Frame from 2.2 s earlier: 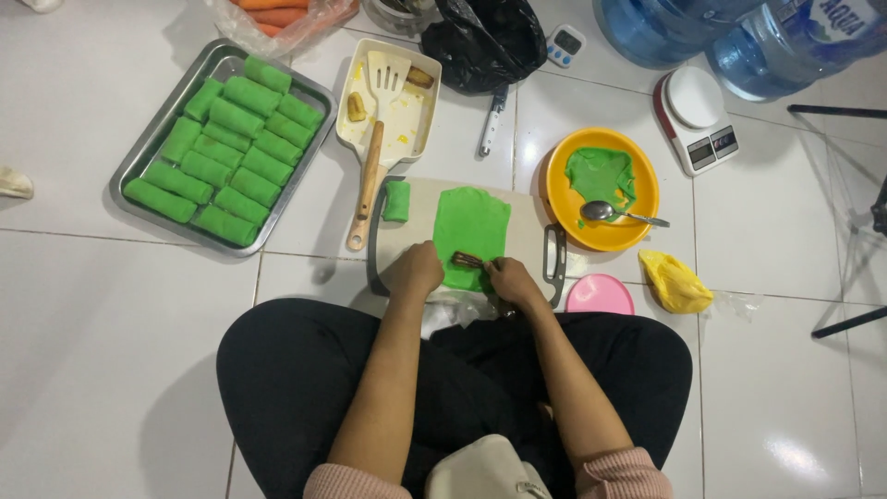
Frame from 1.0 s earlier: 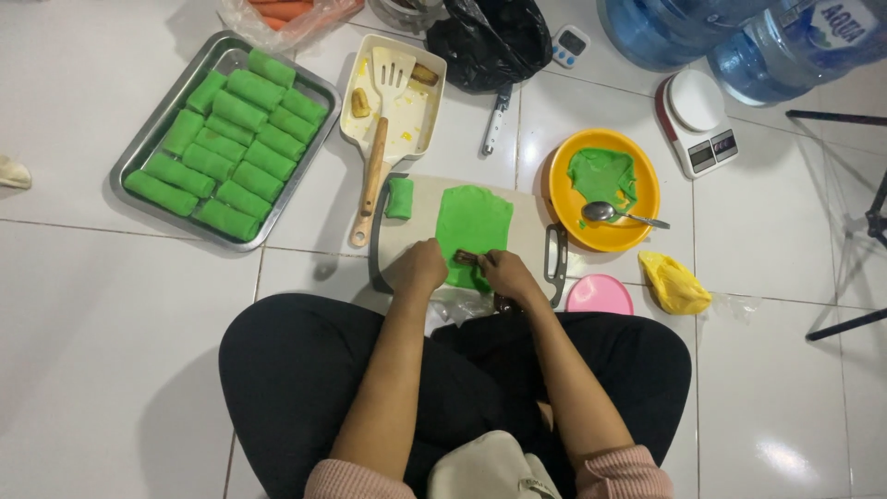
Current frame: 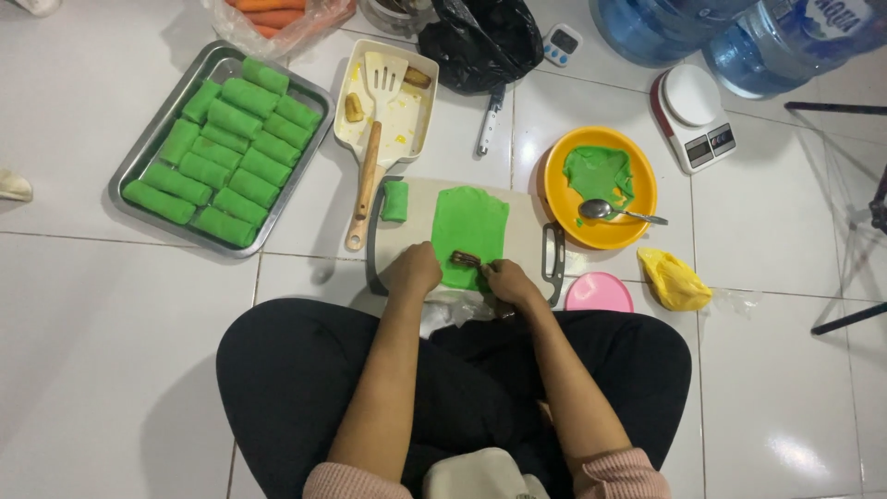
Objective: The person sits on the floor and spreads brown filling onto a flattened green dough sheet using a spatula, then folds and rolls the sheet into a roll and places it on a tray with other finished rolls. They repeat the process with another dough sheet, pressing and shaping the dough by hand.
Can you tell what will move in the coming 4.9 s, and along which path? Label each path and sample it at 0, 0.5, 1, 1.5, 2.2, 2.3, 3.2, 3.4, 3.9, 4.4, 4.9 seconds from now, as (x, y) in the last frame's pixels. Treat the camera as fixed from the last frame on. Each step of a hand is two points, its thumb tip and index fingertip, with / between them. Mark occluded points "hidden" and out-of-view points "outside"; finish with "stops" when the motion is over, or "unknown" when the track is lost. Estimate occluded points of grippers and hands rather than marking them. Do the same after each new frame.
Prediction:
plastic piping bag of chocolate filling: (500, 306) (528, 301) (521, 304) (553, 265) (530, 280) (529, 280) (567, 270) stops
left hand: (434, 264)/(427, 259) (428, 265)/(423, 258) (429, 264)/(424, 257) (425, 258)/(423, 254) (429, 262)/(422, 258) (428, 261)/(421, 256) (425, 276)/(432, 271) (427, 271)/(438, 270) (433, 268)/(435, 266) (436, 256)/(440, 252) (434, 250)/(443, 249)
right hand: (483, 268)/(487, 274) (520, 270)/(515, 270) (517, 299)/(510, 294) (560, 251)/(561, 245) (520, 266)/(524, 257) (517, 270)/(521, 260) (492, 297)/(494, 283) (490, 303)/(490, 283) (496, 284)/(497, 278) (505, 266)/(490, 262) (493, 263)/(488, 258)

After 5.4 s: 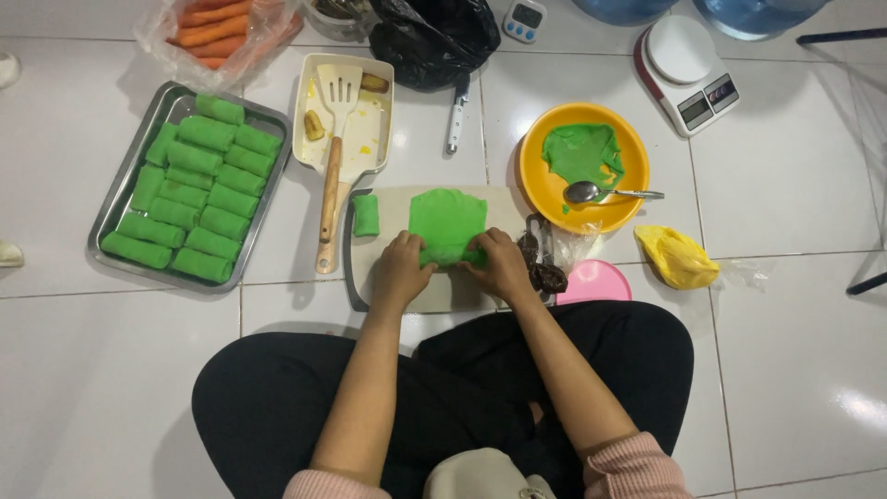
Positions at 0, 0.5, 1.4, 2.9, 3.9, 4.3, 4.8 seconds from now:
green crepe sheet with filling: (448, 229) (447, 229) (449, 229) (448, 224) (444, 225) (467, 232) (468, 230)
left hand: (430, 268)/(422, 251) (420, 262)/(424, 254) (409, 255)/(419, 243) (430, 268)/(438, 250) (404, 254)/(398, 252) (410, 258)/(409, 255) (417, 258)/(416, 250)
right hand: (465, 266)/(472, 251) (473, 263)/(475, 253) (486, 251)/(476, 245) (460, 271)/(448, 252) (464, 245)/(461, 234) (418, 218)/(428, 211) (427, 205)/(435, 204)

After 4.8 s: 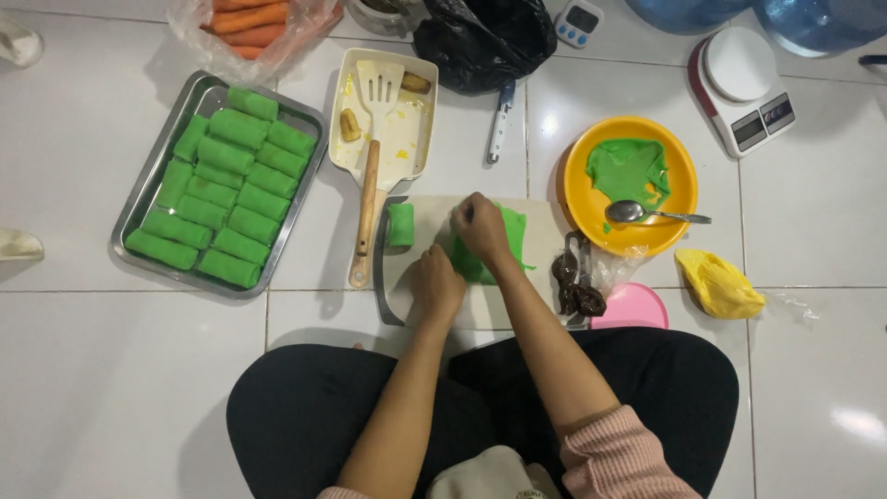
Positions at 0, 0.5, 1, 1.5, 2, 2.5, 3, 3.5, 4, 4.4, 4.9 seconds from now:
green crepe sheet with filling: (499, 244) (477, 244) (478, 245) (478, 245) (484, 239) (482, 240) (472, 235) (476, 240) (473, 230) stops
left hand: (444, 271)/(443, 262) (467, 274)/(466, 261) (469, 283)/(471, 263) (466, 283)/(469, 264) (490, 296)/(497, 281) (503, 286)/(509, 294) (480, 284)/(480, 268) (452, 263)/(453, 257) (457, 275)/(463, 265) (462, 271)/(467, 267) (457, 265)/(464, 257)
right hand: (456, 215)/(464, 213) (482, 217)/(484, 215) (493, 207)/(486, 203) (479, 217)/(478, 217) (530, 234)/(526, 226) (515, 227)/(518, 226) (493, 220)/(493, 214) (495, 220)/(488, 209) (481, 278)/(485, 268) (481, 271)/(488, 270) (477, 280)/(478, 273)

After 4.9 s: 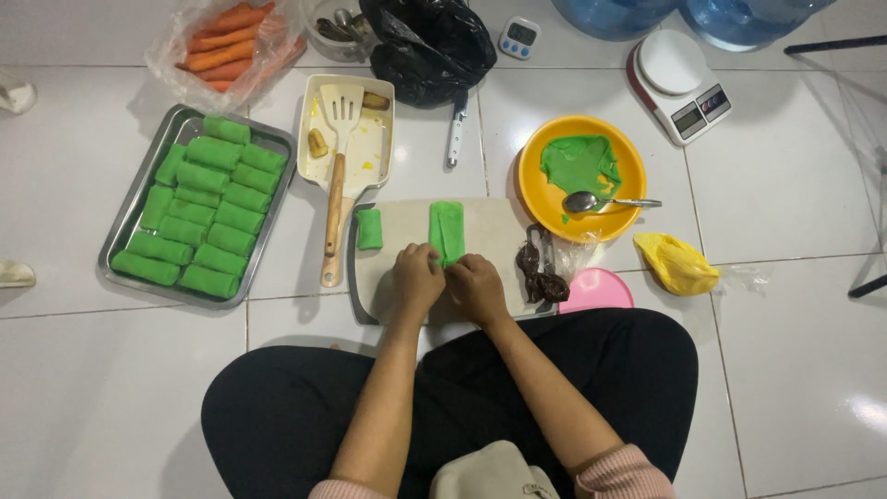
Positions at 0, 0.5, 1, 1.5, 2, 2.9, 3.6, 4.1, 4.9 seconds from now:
left hand: (432, 268)/(437, 259) (454, 266)/(438, 252) (450, 268)/(442, 253) (442, 269)/(449, 247) (442, 268)/(444, 252) (417, 268)/(410, 255) (365, 293)/(353, 291) (363, 297)/(352, 300) (440, 292)/(434, 278)
right hand: (451, 280)/(451, 273) (474, 233)/(474, 226) (454, 219)/(454, 216) (454, 214)/(454, 212) (450, 221)/(453, 213) (488, 272)/(487, 262) (490, 315)/(489, 276) (490, 319)/(489, 281) (483, 298)/(487, 284)

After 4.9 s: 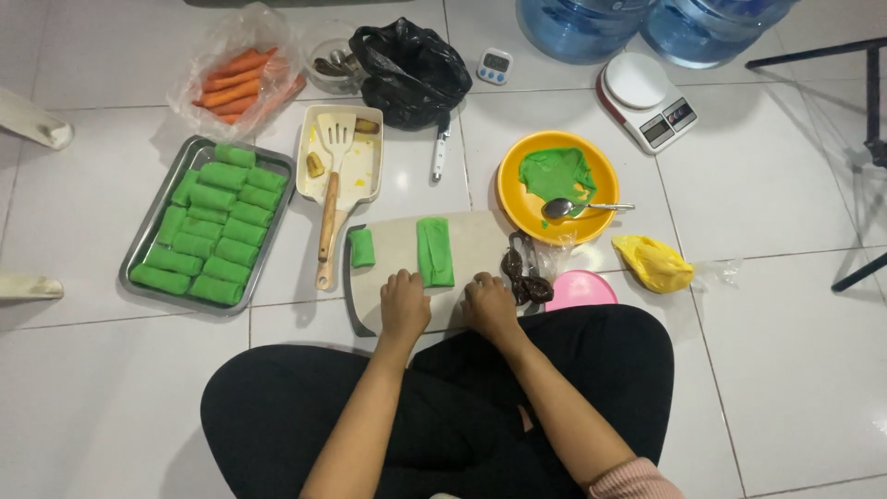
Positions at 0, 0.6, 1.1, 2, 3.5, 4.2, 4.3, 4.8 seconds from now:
left hand: (422, 298)/(418, 286) (422, 292)/(421, 281) (426, 288)/(426, 284) (436, 285)/(435, 275) (430, 281)/(427, 270) (412, 291)/(421, 273) (417, 294)/(423, 274) (421, 296)/(426, 274)
right hand: (466, 304)/(470, 292) (437, 290)/(436, 280) (437, 280)/(440, 276) (445, 239)/(443, 232) (445, 233)/(440, 227) (448, 290)/(433, 269) (445, 287)/(429, 270) (440, 290)/(431, 273)

